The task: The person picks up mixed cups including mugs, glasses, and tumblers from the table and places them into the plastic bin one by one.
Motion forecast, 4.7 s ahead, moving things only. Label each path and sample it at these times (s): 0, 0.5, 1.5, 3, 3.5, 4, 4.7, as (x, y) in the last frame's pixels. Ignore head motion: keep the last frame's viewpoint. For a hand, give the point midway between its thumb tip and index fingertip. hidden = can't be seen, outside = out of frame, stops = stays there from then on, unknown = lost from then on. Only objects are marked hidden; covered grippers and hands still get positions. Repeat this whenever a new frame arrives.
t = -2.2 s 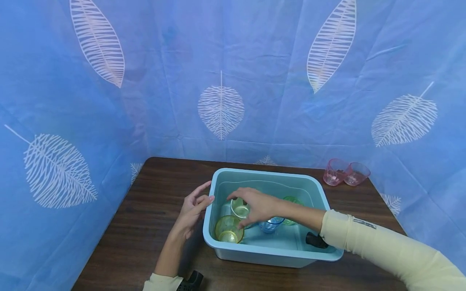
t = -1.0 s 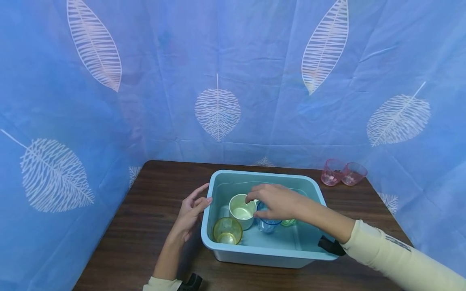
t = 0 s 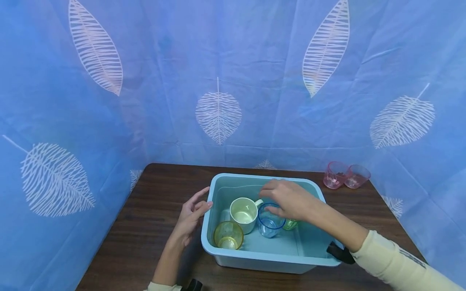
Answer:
right hand: (267, 204) (278, 199) (295, 194) (311, 184) (320, 180) (326, 178) (330, 180)

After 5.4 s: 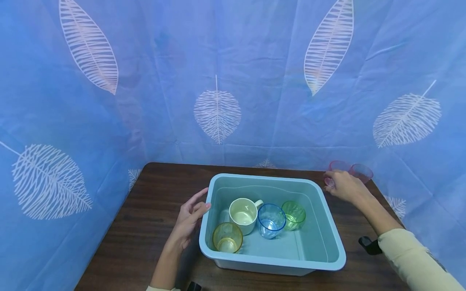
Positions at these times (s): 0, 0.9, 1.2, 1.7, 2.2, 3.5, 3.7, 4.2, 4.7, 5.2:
right hand: (331, 182) (330, 180) (332, 180) (336, 177) (341, 174) (349, 172) (349, 171) (349, 171) (348, 173) (342, 182)

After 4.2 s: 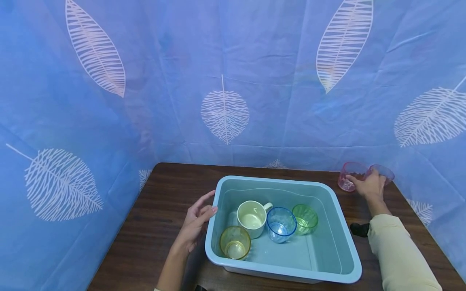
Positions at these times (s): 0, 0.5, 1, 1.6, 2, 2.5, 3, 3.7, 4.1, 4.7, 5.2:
pink transparent cup: (350, 176) (349, 177) (349, 181) (352, 185) (356, 186) (361, 189) (359, 186) (364, 184) (363, 184) (359, 180) (357, 178)
right hand: (367, 173) (366, 175) (359, 185) (367, 183) (376, 182) (380, 184) (377, 179) (381, 179) (379, 177) (376, 172) (375, 171)

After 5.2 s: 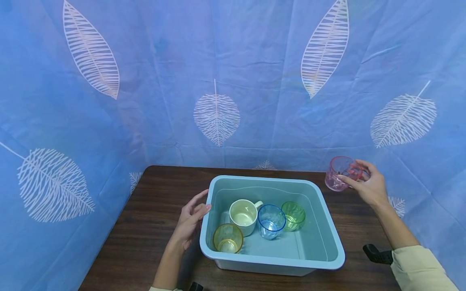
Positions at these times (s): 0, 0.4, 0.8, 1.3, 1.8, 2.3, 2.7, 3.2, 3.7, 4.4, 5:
pink transparent cup: (339, 174) (339, 173) (338, 172) (337, 171) (336, 170) (336, 169) (334, 167) (333, 167) (330, 168) (326, 171) (321, 175)
right hand: (355, 168) (354, 168) (352, 167) (352, 166) (352, 166) (353, 164) (350, 162) (349, 163) (347, 163) (341, 168) (337, 171)

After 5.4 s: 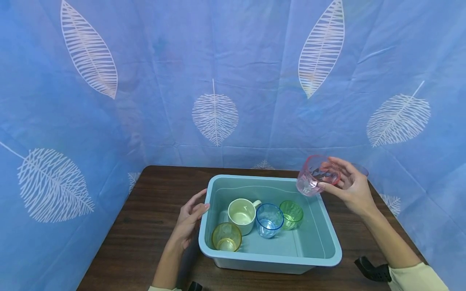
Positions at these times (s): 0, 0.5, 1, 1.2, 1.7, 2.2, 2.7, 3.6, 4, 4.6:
pink transparent cup: (315, 176) (312, 179) (310, 181) (310, 182) (302, 187) (297, 192) (293, 196) (284, 205) (281, 209) (275, 216)
right hand: (331, 171) (328, 174) (326, 177) (325, 178) (318, 182) (311, 187) (306, 190) (294, 200) (291, 204) (285, 210)

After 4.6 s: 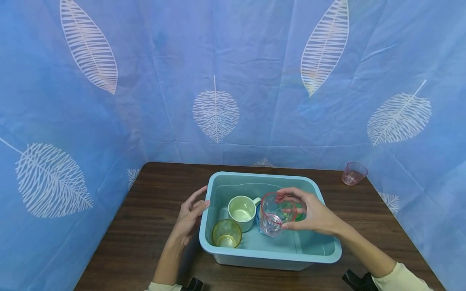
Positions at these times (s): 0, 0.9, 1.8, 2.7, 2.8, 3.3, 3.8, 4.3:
pink transparent cup: (276, 213) (269, 223) (262, 228) (257, 232) (256, 232) (256, 234) (261, 239) (261, 239)
right hand: (285, 208) (276, 218) (270, 222) (263, 231) (263, 232) (262, 234) (274, 210) (288, 199)

